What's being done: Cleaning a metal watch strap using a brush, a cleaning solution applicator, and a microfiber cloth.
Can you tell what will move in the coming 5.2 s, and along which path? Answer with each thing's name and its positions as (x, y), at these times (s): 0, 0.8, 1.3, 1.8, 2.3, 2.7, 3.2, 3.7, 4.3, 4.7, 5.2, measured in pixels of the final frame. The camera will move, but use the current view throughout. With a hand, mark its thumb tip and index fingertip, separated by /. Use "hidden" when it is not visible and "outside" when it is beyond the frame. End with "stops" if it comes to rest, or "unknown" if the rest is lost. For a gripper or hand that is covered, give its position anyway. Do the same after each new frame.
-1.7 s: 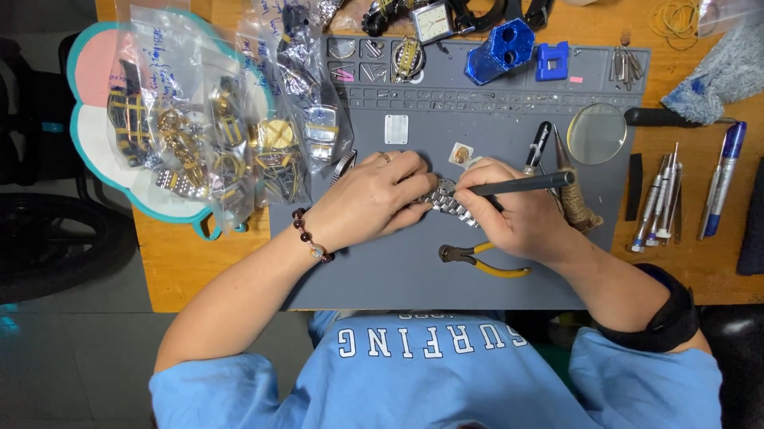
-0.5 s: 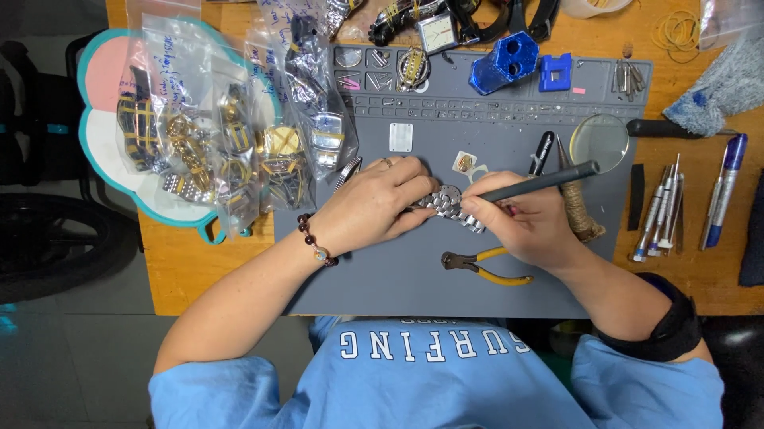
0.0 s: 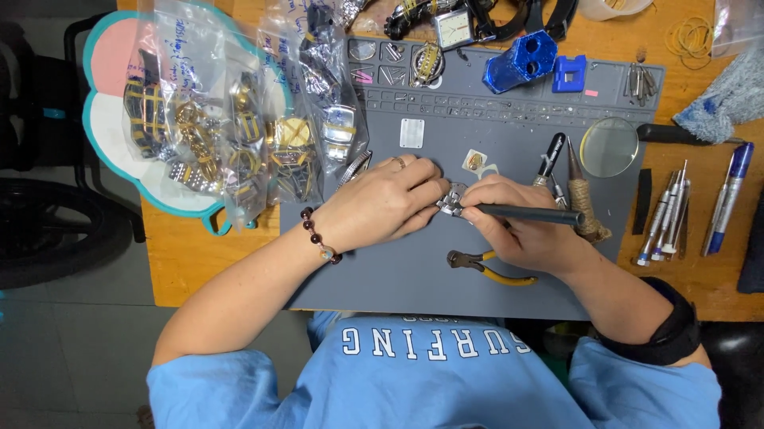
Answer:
silver metal link watch strap: (449, 203) (460, 193) stops
dark pen-shaped applicator tool: (519, 213) (535, 193) (537, 191) (538, 192) (552, 186) (558, 189) (547, 198) (534, 218) (537, 212) (540, 207) (572, 192)
left hand: (440, 205)/(439, 194) (455, 202)/(461, 181) (455, 201)/(464, 180) (453, 200)/(463, 180) (447, 203)/(450, 181) (450, 201)/(452, 180) (452, 198)/(454, 181) (451, 201)/(450, 185) (451, 201)/(443, 191) stops
right hand: (463, 203)/(458, 206) (482, 191)/(475, 189) (484, 190)/(477, 187) (485, 194)/(478, 192) (497, 183)/(490, 179) (499, 179)/(493, 180) (493, 189)/(487, 192) (487, 198)/(480, 202) (484, 198)/(479, 202) (486, 197)/(482, 201) (499, 188)/(491, 194)

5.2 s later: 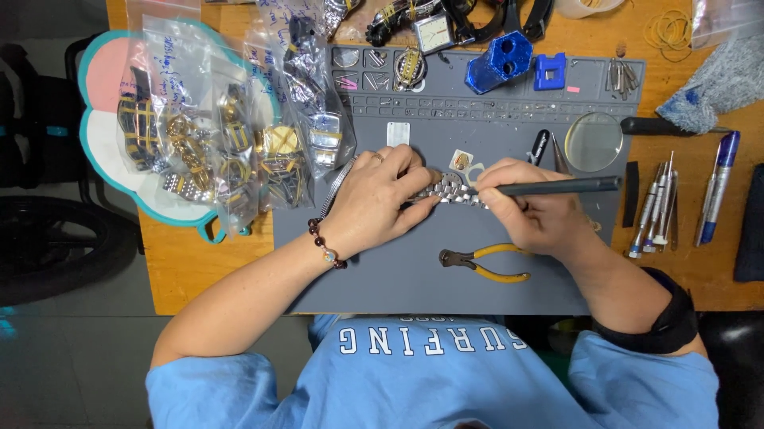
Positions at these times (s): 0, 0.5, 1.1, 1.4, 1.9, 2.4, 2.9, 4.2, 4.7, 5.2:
silver metal link watch strap: (448, 191) (443, 181) (447, 180) (448, 180) (448, 179) (446, 181) (440, 212) (447, 171) (450, 189) (452, 168)
dark pen-shaped applicator tool: (549, 187) (524, 204) (518, 210) (531, 200) (536, 196) (562, 180) (524, 237) (505, 196) (521, 208) (514, 192)
left hand: (434, 199)/(423, 192) (432, 192)/(436, 171) (435, 189)/(433, 177) (436, 189)/(432, 177) (435, 189)/(433, 175) (435, 192)/(433, 175) (435, 226)/(443, 195) (444, 184)/(442, 174) (443, 203)/(437, 197) (440, 180)/(441, 160)
right hand: (479, 186)/(471, 192) (471, 190)/(466, 193) (465, 195)/(460, 200) (470, 190)/(467, 193) (473, 187)/(464, 186) (490, 175)/(484, 172) (471, 232)/(464, 199) (476, 172)/(469, 168) (480, 190)/(476, 184) (485, 170)/(480, 167)

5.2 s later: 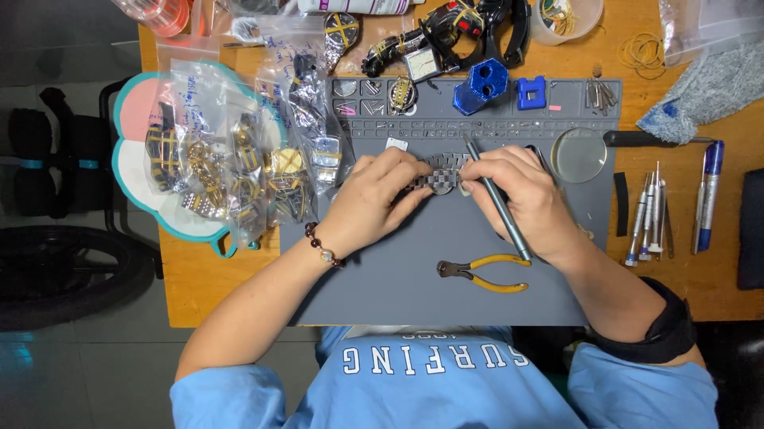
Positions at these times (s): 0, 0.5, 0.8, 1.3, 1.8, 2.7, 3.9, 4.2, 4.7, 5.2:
dark pen-shaped applicator tool: (497, 198) (530, 200) (503, 205) (500, 204) (499, 206) (497, 210) (505, 199) (504, 200) (510, 199) (523, 193)
right hand: (470, 179)/(464, 175) (482, 179)/(473, 162) (458, 190)/(453, 189) (458, 186)/(451, 182) (455, 188)/(450, 186) (451, 190)/(446, 190) (462, 183)/(455, 185) (461, 182)/(454, 186) (462, 183)/(459, 187) (476, 175)/(468, 178)

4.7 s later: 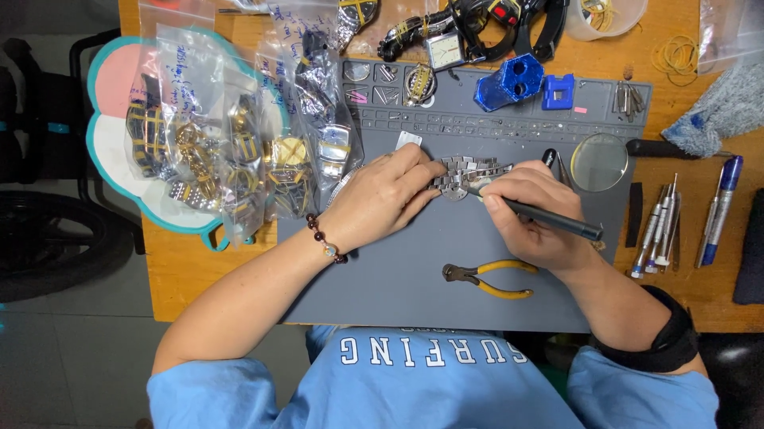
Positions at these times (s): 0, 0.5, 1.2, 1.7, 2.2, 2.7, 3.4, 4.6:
silver metal link watch strap: (458, 172) (459, 171) (463, 176) (452, 176) (459, 206) (457, 208) (454, 200) (459, 212)
dark pen-shaped applicator tool: (535, 212) (550, 207) (542, 256) (620, 268) (644, 252) stops
pink-bristled brush with black handle: (548, 160) (548, 160) (548, 160) (548, 160) (540, 198) (599, 233) (566, 239) (488, 282)
left hand: (436, 188)/(441, 171) (434, 189)/(440, 172) (437, 192)/(444, 173) (447, 193)/(443, 176) (445, 238)/(463, 164) (458, 259)/(462, 155) (452, 239)/(465, 160) (459, 243)/(481, 189)
right hand: (486, 192)/(482, 196) (501, 184)/(492, 187) (538, 253)/(520, 222) (645, 265)/(630, 244) (529, 186)/(554, 197) (567, 232)/(572, 207) (565, 240)/(562, 222) (453, 279)/(443, 260)

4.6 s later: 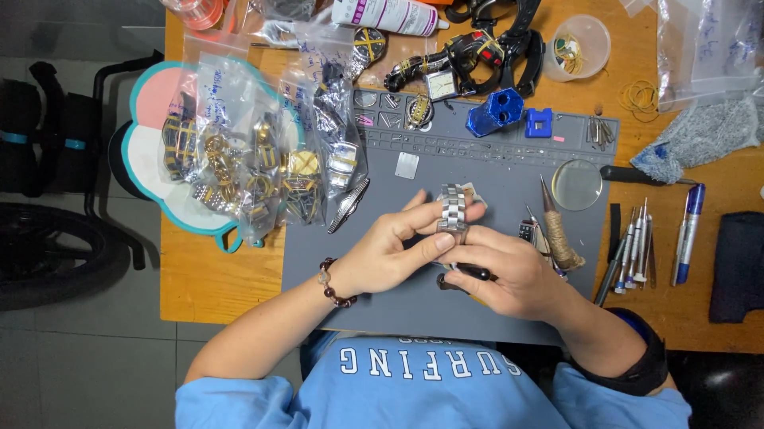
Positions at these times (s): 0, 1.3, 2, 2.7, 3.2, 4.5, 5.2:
pink-bristled brush with black handle: (477, 272) (520, 262) (542, 260) (521, 274) (538, 262) (517, 250) (515, 194)
left hand: (453, 238)/(472, 193) (465, 241)/(480, 230) (463, 238)/(473, 223) (453, 227)/(465, 222) (461, 234)/(468, 236) (458, 229)/(465, 227) (441, 232)/(456, 213)
right hand: (447, 272)/(438, 256) (519, 266)/(517, 264) (537, 256)/(534, 253) (512, 268)/(511, 259) (524, 259)/(526, 257) (515, 248)/(521, 252) (726, 244)/(721, 228)

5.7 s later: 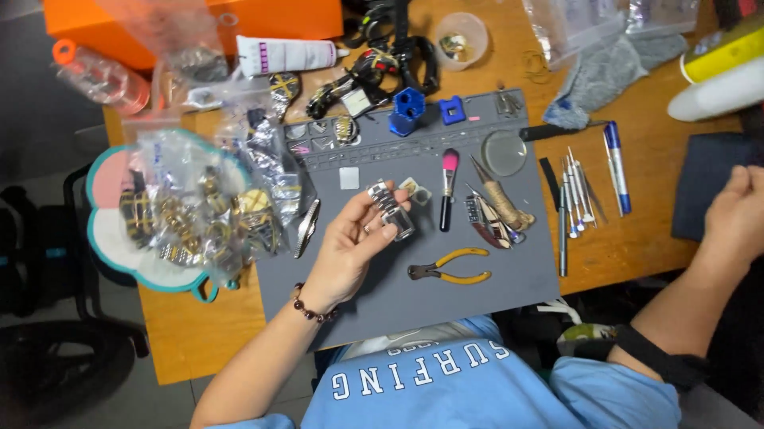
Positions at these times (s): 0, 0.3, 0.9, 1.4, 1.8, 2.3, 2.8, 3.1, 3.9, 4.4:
silver metal link watch strap: (389, 207) (373, 195) (377, 208) (380, 201) (382, 201) (384, 209) (380, 185) (366, 189) (404, 184) (398, 196)
dark navy microfiber cloth: (714, 185) (622, 197) (399, 226) (403, 216) (406, 210) (408, 203) (441, 185) (445, 183) (418, 226) (413, 225)
left hand: (392, 231)/(391, 188) (373, 210)/(375, 185) (387, 230)/(388, 212) (385, 226)/(390, 206) (388, 238)/(393, 208) (395, 245)/(399, 217) (379, 205)/(381, 171) (391, 213)/(379, 160) (414, 238)/(407, 181) (406, 241)/(406, 195)

